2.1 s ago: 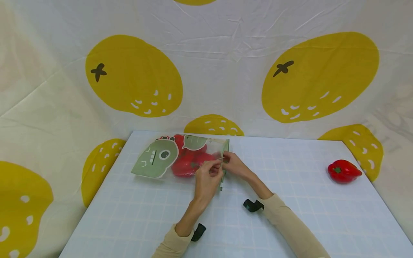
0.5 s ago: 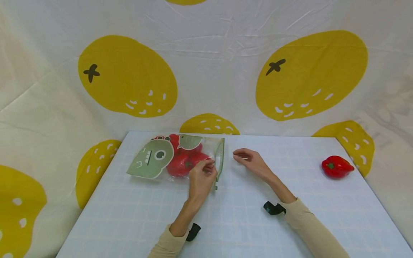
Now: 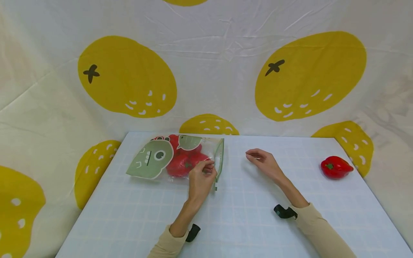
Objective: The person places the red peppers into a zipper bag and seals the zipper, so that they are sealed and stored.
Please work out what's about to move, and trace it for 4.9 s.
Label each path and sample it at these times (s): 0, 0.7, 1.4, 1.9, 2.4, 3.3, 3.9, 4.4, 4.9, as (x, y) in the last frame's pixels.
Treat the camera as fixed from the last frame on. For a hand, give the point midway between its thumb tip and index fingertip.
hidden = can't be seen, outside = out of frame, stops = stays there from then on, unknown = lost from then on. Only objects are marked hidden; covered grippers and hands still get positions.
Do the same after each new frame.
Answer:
right hand: (247, 156) (267, 153) (288, 152) (307, 151) (328, 152) (341, 161) (349, 168) (350, 169) (347, 167)

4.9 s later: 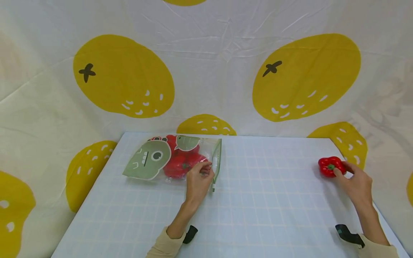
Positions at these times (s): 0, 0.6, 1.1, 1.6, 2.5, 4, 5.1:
red bell pepper: (332, 167) (316, 161) (302, 158) (289, 156) (264, 154) (226, 155) (212, 155)
right hand: (343, 167) (327, 160) (312, 155) (299, 154) (271, 153) (231, 153) (216, 156)

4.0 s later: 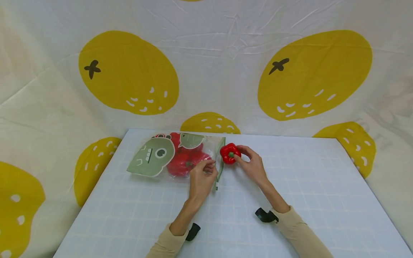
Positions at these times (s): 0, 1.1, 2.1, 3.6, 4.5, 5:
red bell pepper: (230, 153) (215, 154) (208, 154) stops
left hand: (215, 166) (217, 166) (218, 167) (218, 171) (203, 174) (195, 180)
right hand: (235, 152) (220, 155) (215, 156) (219, 161) (234, 165) (240, 171)

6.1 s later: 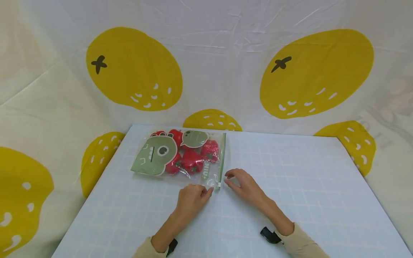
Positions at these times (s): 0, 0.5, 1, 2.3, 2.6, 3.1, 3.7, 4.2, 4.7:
left hand: (209, 195) (214, 195) (218, 192) (220, 189) stops
right hand: (225, 180) (219, 187) (218, 187) (220, 180) (221, 176) (221, 170) (221, 159) (221, 152) (221, 146)

